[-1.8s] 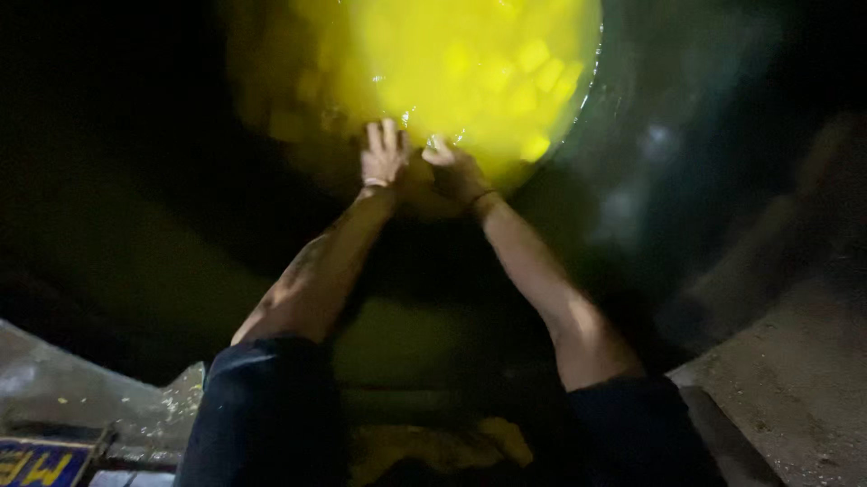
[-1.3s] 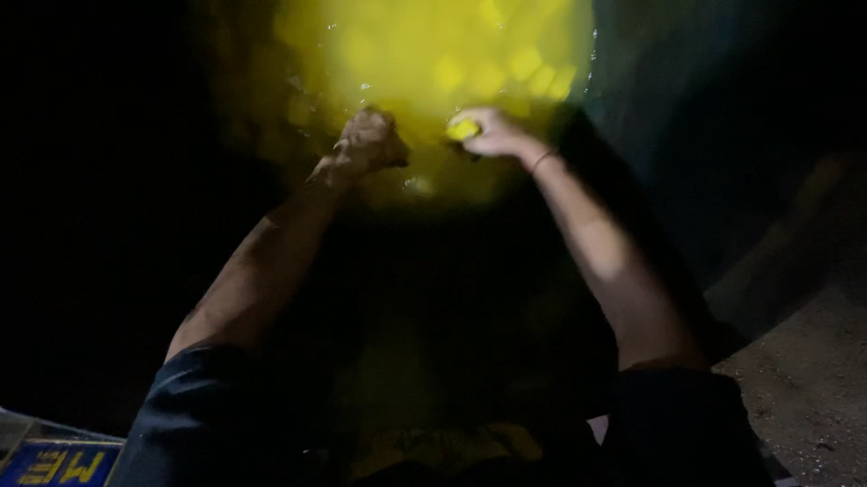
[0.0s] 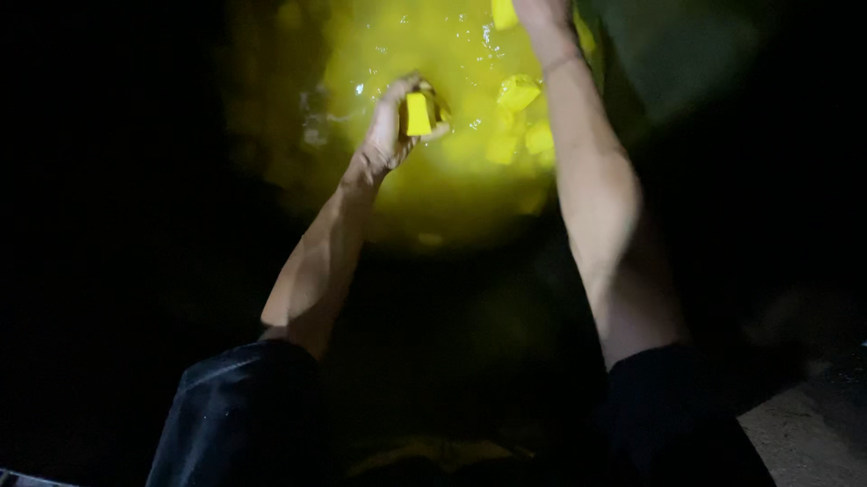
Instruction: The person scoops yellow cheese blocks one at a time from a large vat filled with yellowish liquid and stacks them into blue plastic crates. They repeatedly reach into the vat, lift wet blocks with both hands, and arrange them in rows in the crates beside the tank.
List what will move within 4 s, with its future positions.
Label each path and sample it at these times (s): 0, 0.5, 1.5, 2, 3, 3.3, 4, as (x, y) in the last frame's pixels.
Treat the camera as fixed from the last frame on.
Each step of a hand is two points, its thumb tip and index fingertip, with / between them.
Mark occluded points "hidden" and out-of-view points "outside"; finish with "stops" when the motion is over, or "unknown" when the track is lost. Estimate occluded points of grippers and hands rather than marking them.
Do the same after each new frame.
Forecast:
stack of yellow cheese blocks: (419, 114) (379, 48) (115, 99) outside outside outside hidden
left hand: (428, 73)/(441, 72) (356, 16)/outside unknown

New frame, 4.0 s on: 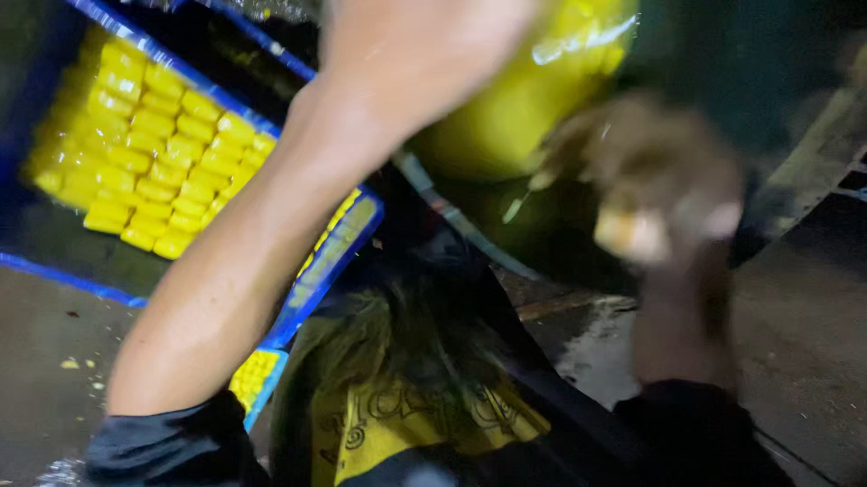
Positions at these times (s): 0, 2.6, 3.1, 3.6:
right hand: (571, 225)/(554, 149) (514, 11)/(509, 3) (455, 157)/(449, 135) (491, 223)/(454, 169)

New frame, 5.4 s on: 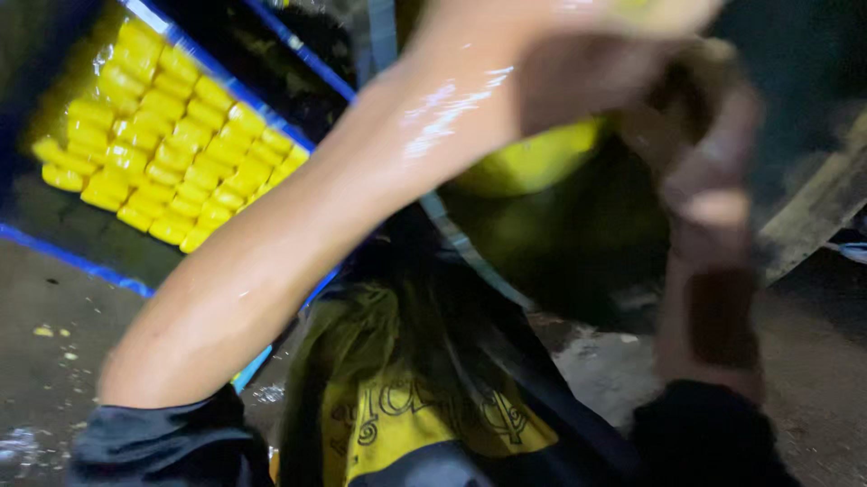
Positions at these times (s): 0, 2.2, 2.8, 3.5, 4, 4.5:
stack of yellow cheese blocks: hidden outside (552, 8) (408, 51) (260, 96) (161, 118)
yellow cheese block: hidden hidden hidden (484, 97) (300, 242) (150, 129)
left hand: (635, 99)/(678, 33) (503, 4)/outside outside unknown
right hand: (586, 121)/(585, 83) outside outside (469, 100)/(462, 66) (332, 259)/(273, 202) (147, 151)/(126, 110)

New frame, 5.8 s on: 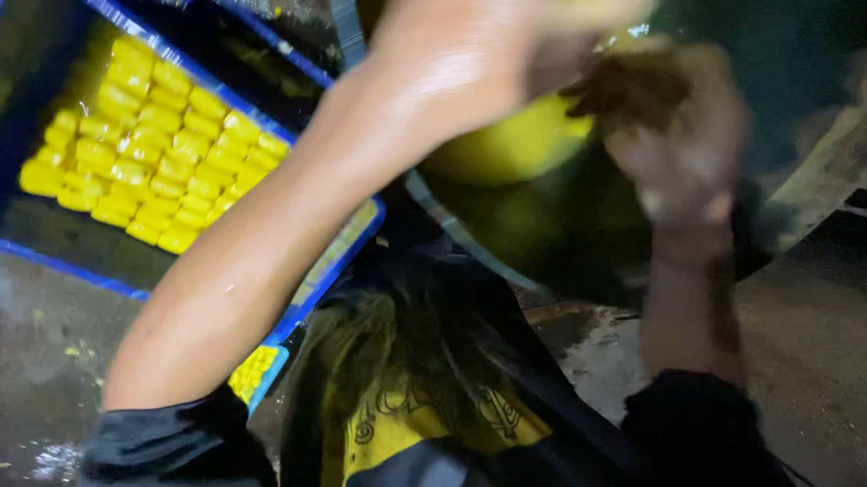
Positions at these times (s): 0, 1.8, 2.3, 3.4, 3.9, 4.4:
stack of yellow cheese blocks: hidden hidden (490, 43) outside hidden hidden
left hand: (520, 74)/(538, 18) (469, 96)/(473, 81) (508, 46)/(504, 20) outside unknown

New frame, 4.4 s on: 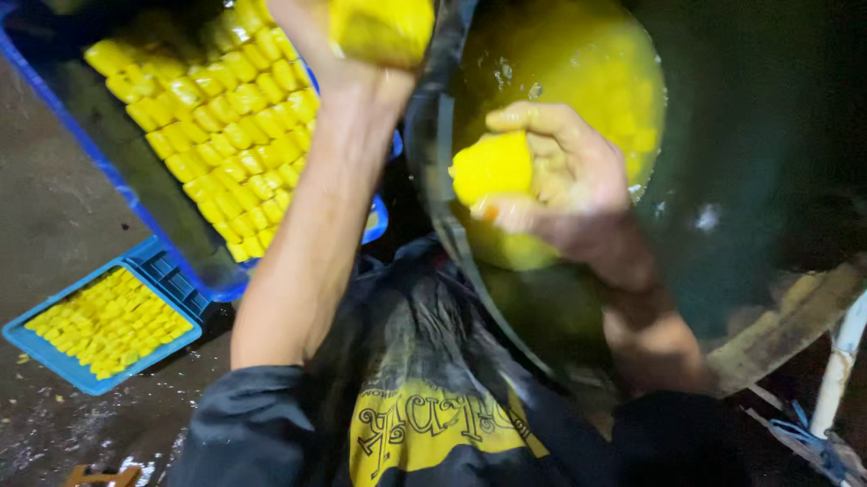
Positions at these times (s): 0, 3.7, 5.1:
right hand: (483, 209)/(488, 125) (613, 251)/(616, 230) (501, 146)/(515, 126)

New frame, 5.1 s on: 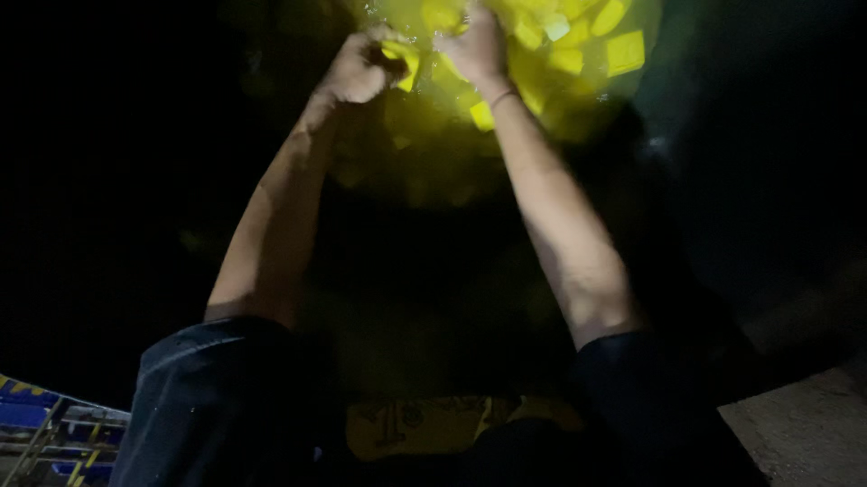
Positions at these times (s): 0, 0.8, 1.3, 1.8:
stack of yellow cheese blocks: (401, 64) (430, 42) hidden hidden
left hand: (418, 63)/(423, 38) outside unknown
right hand: (424, 29)/outside outside (452, 52)/outside (240, 282)/(201, 215)

